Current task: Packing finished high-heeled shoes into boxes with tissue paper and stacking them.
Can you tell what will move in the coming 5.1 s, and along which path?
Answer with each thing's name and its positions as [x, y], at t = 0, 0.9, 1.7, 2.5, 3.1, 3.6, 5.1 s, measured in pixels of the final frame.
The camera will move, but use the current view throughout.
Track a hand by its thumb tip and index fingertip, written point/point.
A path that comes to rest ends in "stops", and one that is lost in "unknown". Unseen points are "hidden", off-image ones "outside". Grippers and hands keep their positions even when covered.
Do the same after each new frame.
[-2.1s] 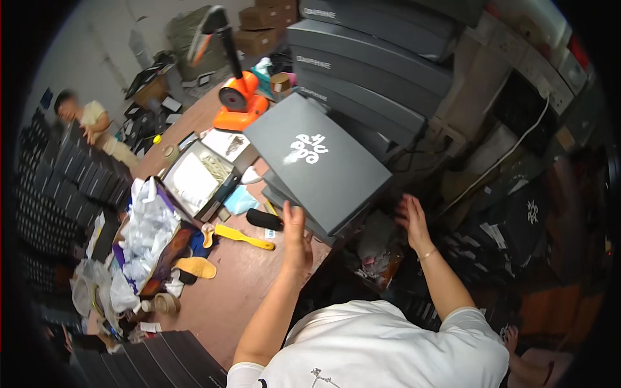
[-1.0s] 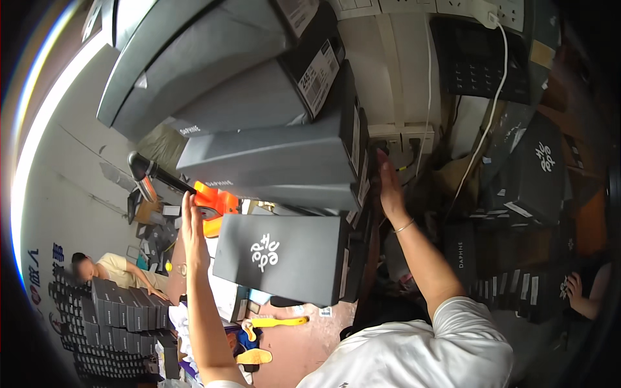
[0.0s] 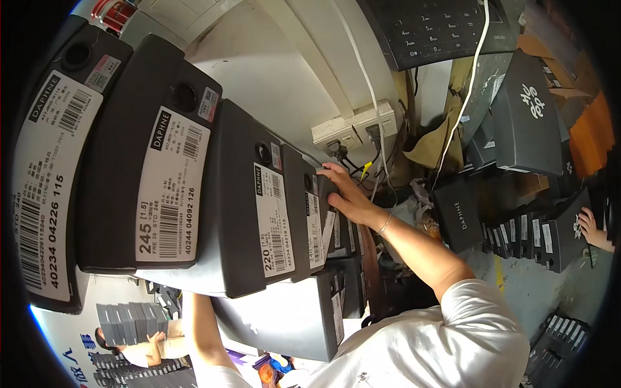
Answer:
yellow cloth: [293, 380] [293, 380] [293, 380] [293, 380] [293, 380] [293, 380] outside
left hand: [169, 231]/[181, 212] [157, 282]/[170, 258] [243, 385]/[243, 375] outside unknown
right hand: [327, 199]/[317, 171] [318, 151]/[308, 132] [402, 268]/[406, 267] [307, 316]/[307, 312] outside outside outside

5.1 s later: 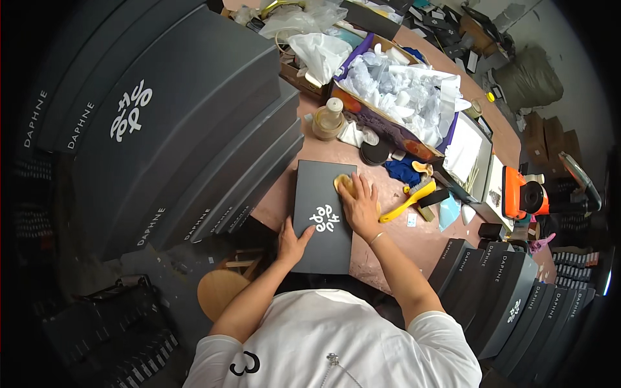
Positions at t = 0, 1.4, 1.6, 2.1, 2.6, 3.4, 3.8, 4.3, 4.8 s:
yellow cloth: [344, 184] [347, 214] [346, 182] [343, 208] [342, 196] [336, 188] [401, 181] stops
left hand: [314, 228]/[294, 214] [334, 220]/[338, 202] [337, 196]/[339, 180] [331, 222]/[336, 205] [333, 213]/[337, 196] [325, 201]/[329, 183] [283, 210]/[278, 198] [310, 203]/[302, 192] [160, 163]/[172, 157]
right hand: [348, 201]/[342, 184] [347, 221]/[342, 200] [345, 205]/[342, 181] [346, 224]/[340, 204] [348, 213]/[343, 192] [340, 207]/[336, 187] [380, 196]/[388, 177] [355, 232]/[354, 227] [295, 183]/[286, 183]

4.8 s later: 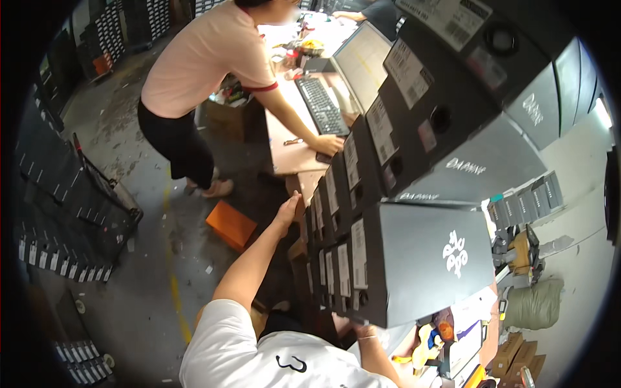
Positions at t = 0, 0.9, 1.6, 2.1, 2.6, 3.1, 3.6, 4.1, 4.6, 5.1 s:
dark gray shoebox lid with white logo: hidden hidden [383, 333] [376, 347] [402, 311] [388, 322] stops
dark gray shoebox base: hidden hidden [379, 331] [373, 347] [392, 358] stops
beige high-heeled shoe: hidden hidden hidden hidden [397, 364] [390, 354] [404, 368] [400, 351] [392, 342] [381, 342]
crumpled white tissue wad: hidden hidden hidden hidden hidden hidden hidden hidden [404, 338] [393, 348]
left hand: [298, 198]/[303, 199] [306, 181]/[315, 186] [258, 144]/[269, 153] [366, 342]/[354, 333] [376, 309]/[397, 295] [376, 363]/[394, 357] [432, 335]/[421, 341] [408, 334]/[401, 347] [400, 324]/[395, 340] [387, 326]/[384, 339]
right hand: [370, 303]/[360, 296] [378, 291]/[366, 284] [402, 323]/[406, 315] [365, 371]/[366, 366] [337, 367]/[362, 352] [383, 361]/[391, 355] [407, 373]/[405, 370] [395, 351]/[413, 344] [401, 347]/[412, 343] [393, 353]/[395, 348]

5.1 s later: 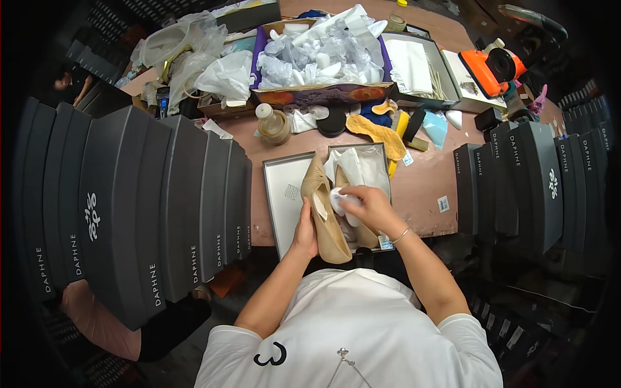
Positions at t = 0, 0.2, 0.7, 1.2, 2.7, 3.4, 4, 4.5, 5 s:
beige high-heeled shoe: [324, 211] [327, 215] [327, 219] [327, 233] [326, 214] [314, 239] [325, 242] stops
crumpled white tissue wad: [339, 200] hidden hidden hidden [346, 199] [354, 191] [324, 246] [328, 226] [329, 223]
white foam toe insert: [320, 207] [323, 208] [325, 204] [331, 220] [321, 197] [307, 222] [320, 222] hidden hidden
white tissue paper sheet: [357, 170] [357, 170] [357, 170] [357, 170] [360, 177] [360, 183] stops
left hand: [304, 197]/[330, 197] [303, 199]/[330, 198] [304, 204]/[332, 200] [307, 211]/[334, 210] [300, 200]/[335, 200] [302, 228]/[324, 229] [310, 229]/[328, 228] [320, 233]/[331, 226] [324, 237]/[340, 236]
right hand: [343, 205]/[343, 193] [335, 215]/[334, 193] [320, 217]/[320, 203] [337, 232]/[329, 214] [360, 152]/[355, 141] [343, 207]/[346, 185] [324, 238]/[326, 229] [328, 234]/[335, 200] [326, 230]/[329, 193]

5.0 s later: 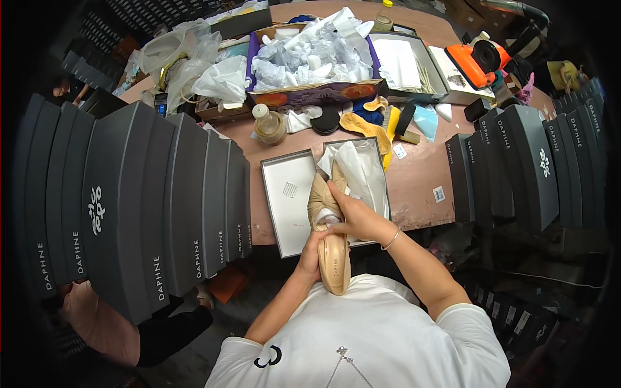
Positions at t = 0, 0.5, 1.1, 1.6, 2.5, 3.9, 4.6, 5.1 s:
beige high-heeled shoe: [330, 236] [283, 194] [283, 194] [283, 194] [283, 194] [298, 212] [324, 227] [335, 248]
beige high-heeled shoe: [340, 182] [349, 192] [336, 215] [317, 232] [346, 229] [358, 202] [371, 223] [355, 173]
crumpled white tissue wad: [328, 218] [281, 190] [281, 190] [281, 190] [281, 190] hidden hidden hidden
crumpled white tissue wad: [355, 202] [355, 202] [371, 194] [342, 195] [347, 213] hidden hidden [358, 170]
left hand: [323, 230]/[340, 230] [317, 212]/[320, 209] [322, 204]/[331, 206] [306, 218]/[305, 212] [340, 219]/[332, 203] [294, 215]/[302, 212] [320, 217]/[339, 253] [328, 220]/[338, 213]
right hand: [326, 223]/[327, 187] [352, 230]/[355, 211] [369, 196]/[363, 186] [337, 203]/[337, 190] [346, 212]/[354, 176] [368, 216]/[357, 209] [371, 228]/[357, 254] [347, 208]/[343, 191]

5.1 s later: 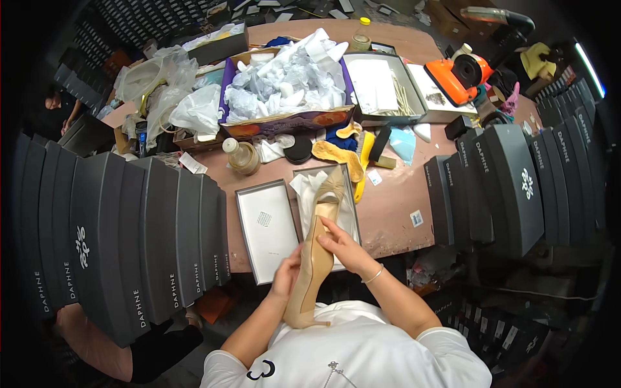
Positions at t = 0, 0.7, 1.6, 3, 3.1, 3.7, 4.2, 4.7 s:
beige high-heeled shoe: [309, 276] [307, 256] [267, 289] [266, 274] [263, 280] [277, 282] [284, 285] [278, 289]
small white cleaning rag: hidden [347, 131] [307, 246] [325, 144] [297, 128] [283, 286] [273, 298] [280, 305]
clear plastic bottle with white cap: [241, 156] [241, 156] [241, 156] [284, 142] [261, 147] [239, 157] stops
left hand: [299, 251]/[311, 243] [297, 237]/[318, 225] [250, 263]/[276, 246] [257, 246]/[276, 232] [251, 250]/[268, 234] [270, 251]/[290, 233] [271, 255]/[292, 236] [264, 258]/[285, 244]
right hand: [317, 239]/[314, 221] [356, 132]/[357, 126] [308, 245]/[303, 248] [319, 138]/[325, 132] [285, 131]/[293, 115] [295, 288]/[285, 286] [288, 301]/[280, 296] [284, 273]/[284, 266]

